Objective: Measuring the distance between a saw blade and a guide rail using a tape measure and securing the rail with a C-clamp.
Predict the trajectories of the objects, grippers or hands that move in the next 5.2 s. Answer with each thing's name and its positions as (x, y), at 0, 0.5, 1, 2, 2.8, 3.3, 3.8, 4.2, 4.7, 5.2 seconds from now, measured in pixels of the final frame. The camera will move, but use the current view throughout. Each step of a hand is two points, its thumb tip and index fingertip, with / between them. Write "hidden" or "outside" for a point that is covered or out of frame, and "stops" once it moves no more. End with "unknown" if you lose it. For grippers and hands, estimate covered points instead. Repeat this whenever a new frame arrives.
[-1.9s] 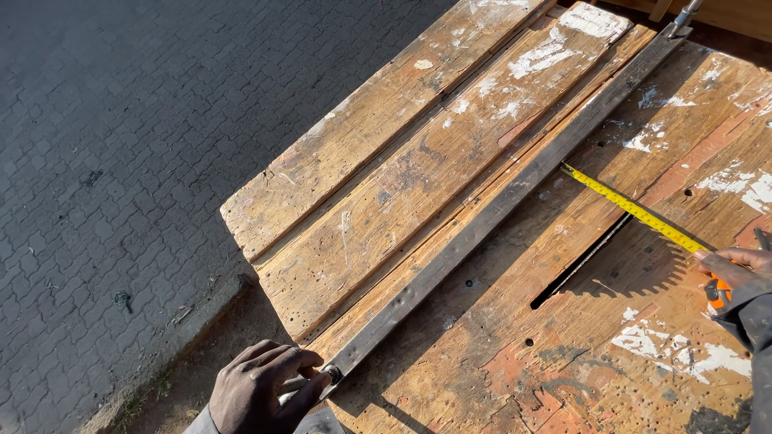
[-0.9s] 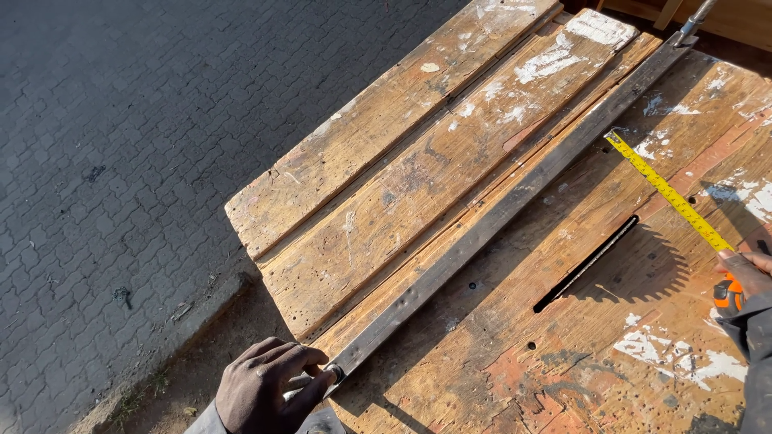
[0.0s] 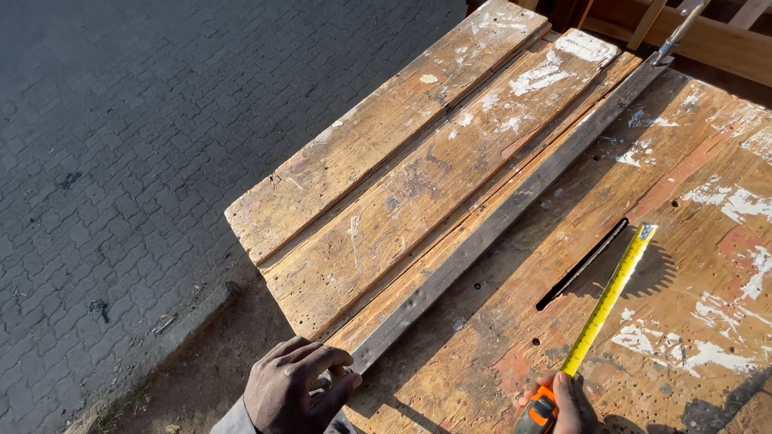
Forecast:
orange and black tape measure: (540, 410) (495, 429) outside (426, 433) outside (427, 431) outside outside outside outside
left hand: (359, 376)/(350, 367) (347, 398)/(343, 377) outside outside unknown
right hand: (563, 373)/(542, 380) (521, 395)/(498, 397) (515, 396)/(496, 405) (441, 402)/(421, 409) (480, 405)/(455, 417) (454, 394)/(430, 396) (553, 391)/(500, 369) (463, 385)/(443, 391) (448, 406)/(445, 395) (461, 400)/(465, 397)

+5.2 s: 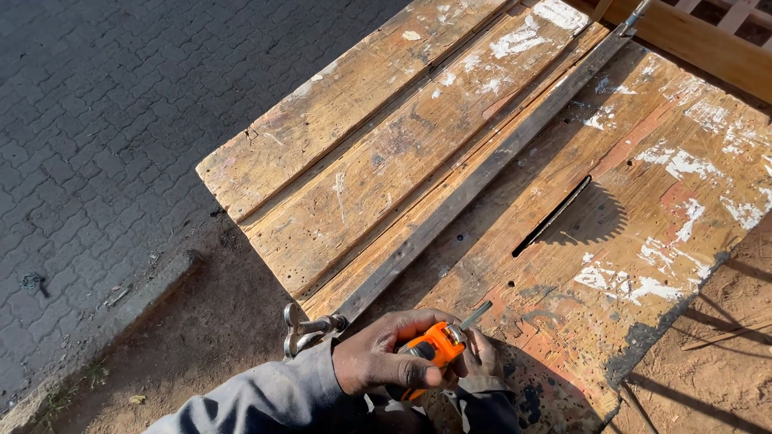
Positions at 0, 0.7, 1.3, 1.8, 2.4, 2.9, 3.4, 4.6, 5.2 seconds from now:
orange and black tape measure: (432, 351) (330, 246) (341, 261) (338, 263) (268, 261) (253, 387) outside outside hidden
left hand: (440, 377)/(466, 349) (352, 267)/(334, 247) (355, 275)/(346, 243) (356, 278)/(340, 246) (264, 237)/(280, 243) (264, 390)/(269, 372) outside outside unknown
right hand: (452, 334)/(453, 333) (459, 336)/(456, 323) (458, 327)/(452, 328) (456, 327)/(450, 332) (429, 345)/(447, 339) outside/(314, 432) outside outside unknown

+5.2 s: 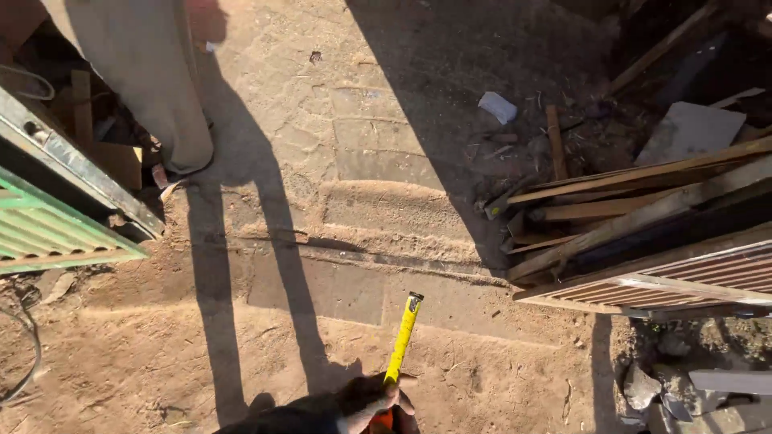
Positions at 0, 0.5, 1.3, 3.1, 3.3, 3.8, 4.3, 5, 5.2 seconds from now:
orange and black tape measure: (382, 418) (515, 235) outside outside outside outside outside outside outside
left hand: (388, 382)/(399, 404) (533, 159)/(540, 184) outside unknown
right hand: (392, 402)/(417, 382) (498, 239)/(483, 243) outside outside outside outside outside outside outside

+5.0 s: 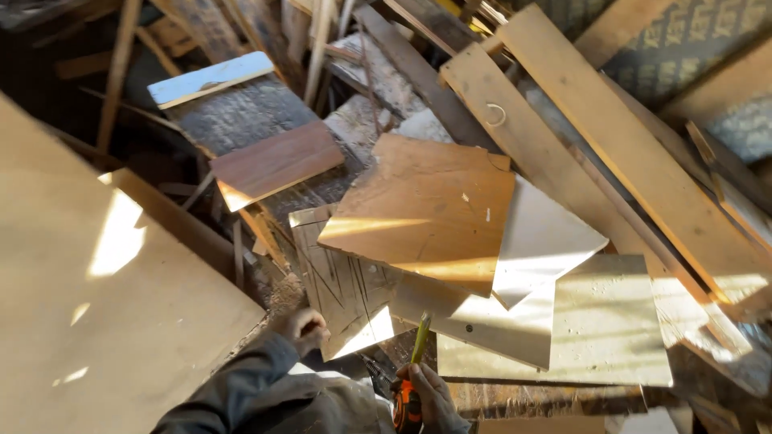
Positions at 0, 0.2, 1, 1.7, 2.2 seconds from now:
orange and black tape measure: (407, 403) (378, 364) (350, 355) (346, 320) (388, 428)
small reddish-brown wooden board: (277, 164) (277, 164) (289, 157) (359, 219) (426, 376)
left hand: (327, 328)/(322, 328) (293, 258)/(287, 242) (268, 188)/(253, 130) (309, 257)/(329, 205) (397, 295)/(394, 293)
right hand: (412, 363)/(398, 375) (385, 330)/(372, 339) (371, 333)/(365, 331) (369, 290)/(361, 281) (394, 413)/(420, 394)

